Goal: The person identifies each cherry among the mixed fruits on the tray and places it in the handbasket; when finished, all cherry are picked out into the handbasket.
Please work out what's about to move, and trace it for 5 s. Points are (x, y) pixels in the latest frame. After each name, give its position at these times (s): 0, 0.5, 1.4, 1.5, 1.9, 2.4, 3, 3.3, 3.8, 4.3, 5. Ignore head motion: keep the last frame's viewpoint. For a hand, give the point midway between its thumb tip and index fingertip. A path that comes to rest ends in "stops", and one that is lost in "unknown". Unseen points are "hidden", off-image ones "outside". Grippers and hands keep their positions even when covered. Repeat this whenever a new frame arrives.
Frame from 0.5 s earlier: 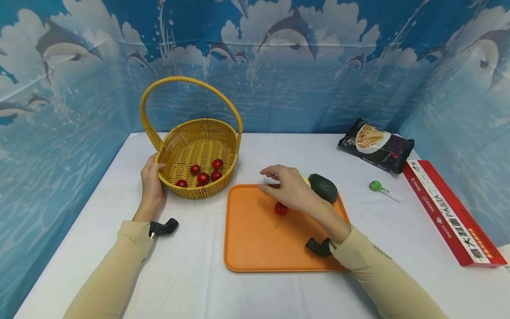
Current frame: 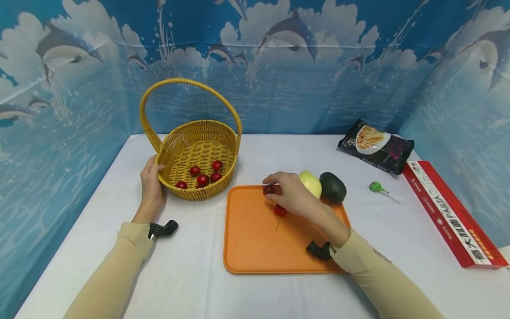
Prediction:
dark red cherry: (269, 191) (261, 195) (238, 168) (231, 165) (210, 157) (205, 171) stops
bright red cherry with stem: (280, 210) (280, 210) (280, 210) (280, 210) (280, 210) (280, 210) (280, 210) (280, 210) (280, 210) (273, 218) (261, 194)
right hand: (272, 190) (266, 196) (241, 170) (234, 166) (219, 156) (229, 171) (253, 191) (265, 202) (279, 212) (278, 221) (264, 198)

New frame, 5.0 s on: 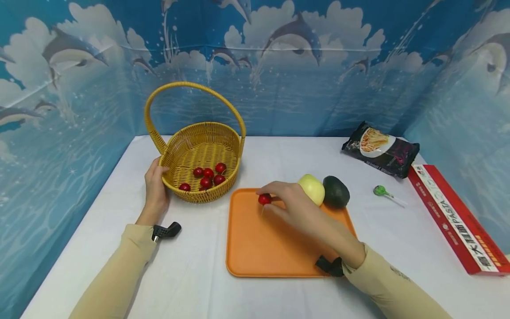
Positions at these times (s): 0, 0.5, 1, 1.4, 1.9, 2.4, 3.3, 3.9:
bright red cherry with stem: (265, 199) (227, 167) (218, 160) (188, 160) stops
right hand: (268, 202) (231, 169) (221, 157) (221, 151) (228, 166) (259, 174) (343, 172) (357, 179)

